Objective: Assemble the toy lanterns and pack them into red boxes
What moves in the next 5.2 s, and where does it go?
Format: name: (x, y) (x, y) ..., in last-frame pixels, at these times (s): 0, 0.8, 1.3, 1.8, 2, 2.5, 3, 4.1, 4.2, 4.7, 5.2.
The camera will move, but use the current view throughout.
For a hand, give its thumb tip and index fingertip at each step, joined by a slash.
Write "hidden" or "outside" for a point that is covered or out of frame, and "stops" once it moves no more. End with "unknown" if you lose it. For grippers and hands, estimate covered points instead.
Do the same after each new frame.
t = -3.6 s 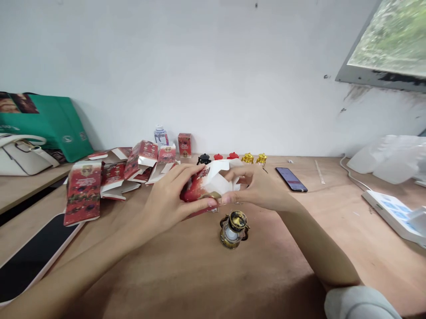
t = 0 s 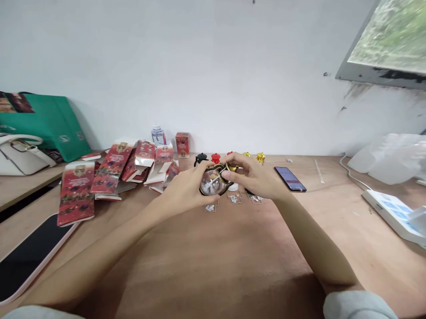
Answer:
bronze and black toy lantern: (214, 180) (197, 180) (172, 152) (185, 169) (192, 175) (200, 182) (198, 176) (187, 162) (187, 162) (199, 165) (219, 163)
small white battery cover: hidden hidden hidden (184, 178) (194, 178) (204, 182) (200, 177) (189, 163) (190, 162) (201, 165) (220, 162)
left hand: (219, 195)/(217, 166) (192, 192)/(191, 168) (181, 166)/(158, 147) (194, 152)/(198, 161) (196, 157)/(204, 166) (202, 160)/(208, 172) (194, 160)/(202, 171) (185, 146)/(198, 160) (185, 148)/(199, 160) (187, 154)/(211, 165) (211, 163)/(210, 188)
right hand: (222, 172)/(219, 171) (277, 168)/(273, 170) unknown

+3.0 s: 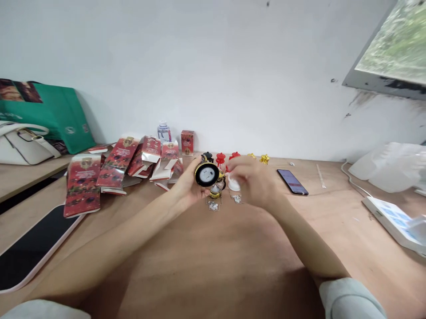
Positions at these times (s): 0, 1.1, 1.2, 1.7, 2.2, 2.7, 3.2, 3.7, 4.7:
bronze and black toy lantern: (207, 174) (198, 159) (199, 159) (210, 163) (231, 162) (215, 177) (217, 177) (216, 178) (226, 208)
small white battery cover: (207, 175) (198, 160) (199, 160) (210, 163) (231, 161) (216, 177) (217, 176) (216, 178) (228, 203)
left hand: (201, 158)/(210, 169) (195, 144)/(208, 157) (195, 145)/(209, 158) (196, 152)/(220, 163) (220, 161)/(218, 186) (219, 181)/(219, 165) (214, 171)/(214, 163) (206, 168)/(212, 164) (239, 222)/(232, 214)
right hand: (237, 170)/(230, 179) (277, 187)/(279, 189) (281, 181)/(284, 185) (212, 179)/(221, 150) (229, 176)/(236, 157) (220, 194)/(218, 164) (216, 181)/(218, 161) (215, 181)/(220, 161) (248, 207)/(217, 207)

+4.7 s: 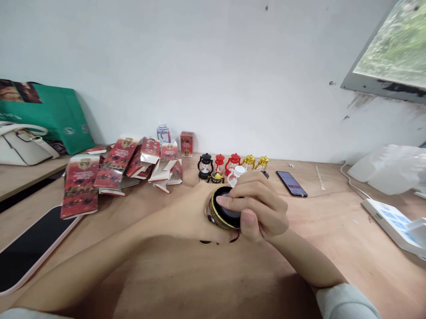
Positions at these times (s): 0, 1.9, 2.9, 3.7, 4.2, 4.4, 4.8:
bronze and black toy lantern: (224, 211) (228, 209) (223, 193) (221, 191) stops
small white battery cover: (227, 205) (229, 201) (277, 201) stops
left hand: (238, 225)/(230, 217) (237, 227)/(230, 217) (231, 207)/(232, 197) (224, 194)/(221, 189) stops
right hand: (246, 210)/(215, 210) (226, 206)/(236, 204) (266, 167)/(263, 165) (251, 156)/(243, 165) (246, 167)/(238, 174) (246, 174)/(240, 180) (243, 184)/(243, 188)

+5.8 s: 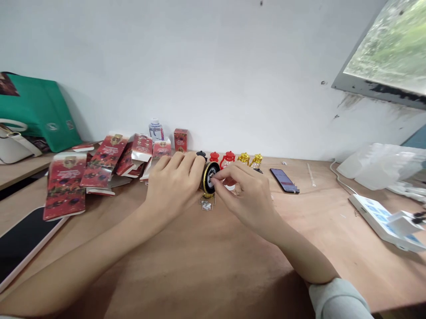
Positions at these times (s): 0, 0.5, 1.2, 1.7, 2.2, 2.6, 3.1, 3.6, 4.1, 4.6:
bronze and black toy lantern: (209, 178) (209, 179) (207, 176) (208, 180) (208, 179) (205, 174) (203, 172) (197, 176) (189, 151) (189, 158)
left hand: (203, 167)/(198, 171) (202, 165)/(196, 172) (197, 164)/(195, 169) (197, 166)/(195, 177) (202, 166)/(197, 173) (202, 172)/(197, 172) (202, 177)/(195, 172) (202, 178)/(207, 182) (198, 162)/(204, 167) (206, 169)/(199, 157)
right hand: (218, 178)/(215, 184) (217, 180)/(215, 185) (218, 177)/(213, 184) (216, 180)/(214, 186) (217, 178)/(214, 182) (218, 176)/(216, 180) (212, 173)/(208, 167) (208, 180)/(208, 176) (207, 185)/(200, 180) (221, 205)/(211, 201)

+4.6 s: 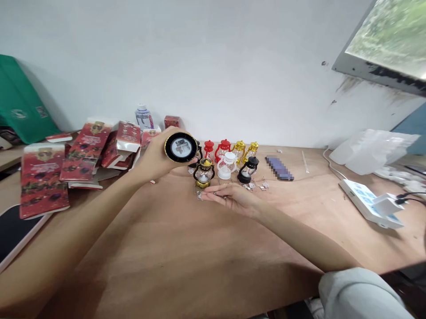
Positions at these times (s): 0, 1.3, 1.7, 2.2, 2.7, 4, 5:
bronze and black toy lantern: (180, 147) (192, 162) (195, 166) (199, 168) (203, 172) (263, 172) (265, 165)
left hand: (199, 159)/(191, 145) (196, 159)/(202, 148) (199, 162)/(202, 154) (201, 161)/(207, 156) (203, 163)/(208, 160) (244, 250)/(248, 230) (238, 257)/(249, 247)
right hand: (216, 195)/(205, 191) (254, 179)/(255, 178) (257, 187)/(257, 185) (259, 192)/(259, 195) (256, 191)/(257, 192) (274, 165)/(276, 157) (267, 161)/(265, 151)

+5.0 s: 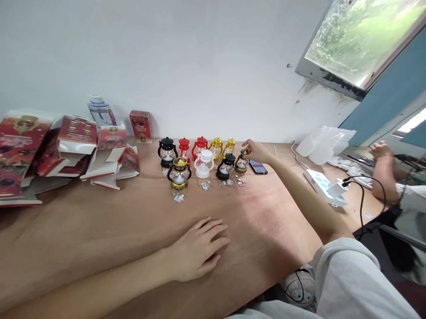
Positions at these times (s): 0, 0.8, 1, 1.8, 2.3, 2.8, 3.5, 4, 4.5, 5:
closed red printed box: (140, 126) (140, 126) (140, 126) (140, 126) (140, 126) (140, 126) (140, 126) (74, 120) (140, 129) (169, 152)
left hand: (219, 257)/(229, 245) (218, 257)/(229, 245) (218, 257)/(229, 245) (215, 253)/(229, 244) (217, 255)/(230, 245) (219, 257)/(230, 246) (221, 262)/(223, 249) (222, 261)/(225, 247) (190, 177)/(199, 152) (181, 170)/(167, 129)
right hand: (244, 158)/(242, 148) (243, 159)/(240, 149) (244, 161)/(243, 150) (236, 187)/(232, 179) (242, 178)/(242, 167) (235, 141)/(235, 142) (138, 126)/(139, 118) (135, 124)/(136, 114) (175, 124)/(189, 121) (175, 161)/(176, 140)

